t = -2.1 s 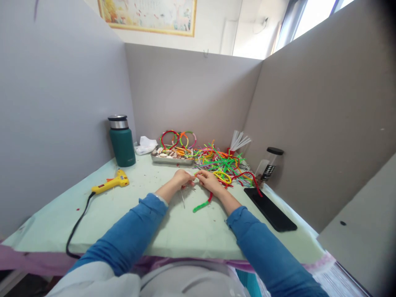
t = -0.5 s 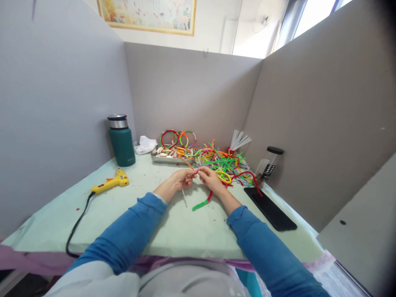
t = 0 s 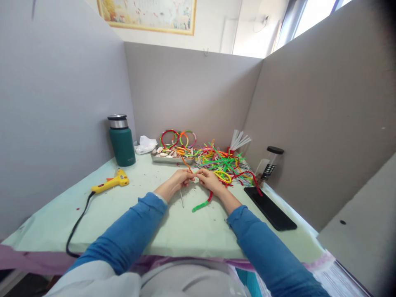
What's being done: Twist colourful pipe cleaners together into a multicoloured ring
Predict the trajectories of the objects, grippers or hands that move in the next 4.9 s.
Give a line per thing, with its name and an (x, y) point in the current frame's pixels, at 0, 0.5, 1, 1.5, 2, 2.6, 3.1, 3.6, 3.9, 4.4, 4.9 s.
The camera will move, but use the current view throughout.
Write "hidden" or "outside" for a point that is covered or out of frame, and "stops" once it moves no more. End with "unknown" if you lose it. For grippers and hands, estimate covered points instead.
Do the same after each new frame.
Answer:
orange pipe cleaner: (188, 167) (189, 167) (192, 170) (196, 174) (197, 175) (195, 176) (197, 191) stops

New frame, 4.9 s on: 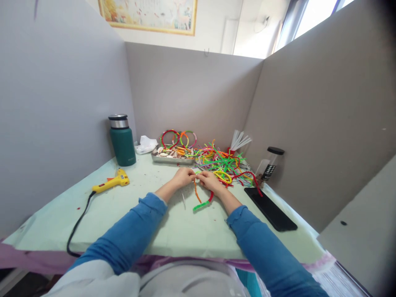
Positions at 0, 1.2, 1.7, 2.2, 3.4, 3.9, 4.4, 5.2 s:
orange pipe cleaner: (196, 191) (196, 190) (196, 189) (197, 190) (194, 176) (194, 175) (193, 176) (191, 167)

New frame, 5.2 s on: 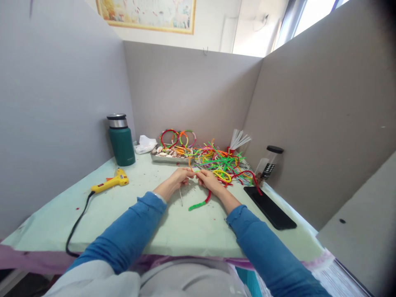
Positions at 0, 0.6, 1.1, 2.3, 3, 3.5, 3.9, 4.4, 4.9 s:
orange pipe cleaner: (190, 166) (192, 165) (193, 165) (195, 165) (198, 171) (196, 185) (195, 188) (193, 189) (192, 189)

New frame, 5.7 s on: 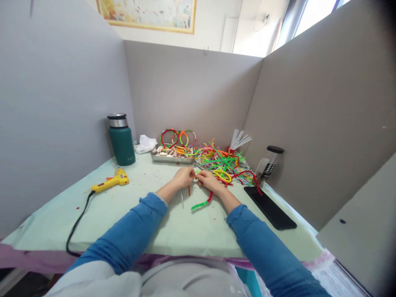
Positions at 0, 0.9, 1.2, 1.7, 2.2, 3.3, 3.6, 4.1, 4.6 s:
orange pipe cleaner: (189, 189) (194, 176) (194, 176) (193, 176) (193, 175) (190, 168) stops

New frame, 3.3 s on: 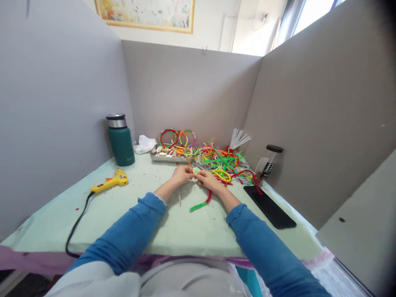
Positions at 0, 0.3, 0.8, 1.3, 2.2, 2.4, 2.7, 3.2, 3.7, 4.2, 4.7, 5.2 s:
orange pipe cleaner: (190, 167) (192, 167) (193, 167) (191, 169) (191, 170) (192, 171) (193, 177) (189, 188) (189, 187) (191, 187) (190, 187) (193, 177)

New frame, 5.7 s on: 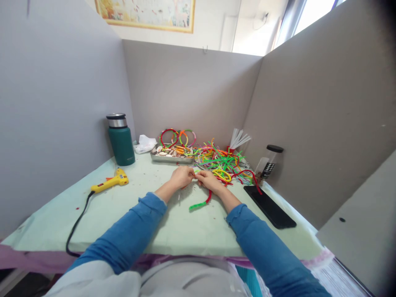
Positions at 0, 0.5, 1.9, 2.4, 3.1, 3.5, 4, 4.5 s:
orange pipe cleaner: (194, 176) (195, 176) (193, 175) (190, 170) (190, 165) (191, 165) (192, 168) (189, 170)

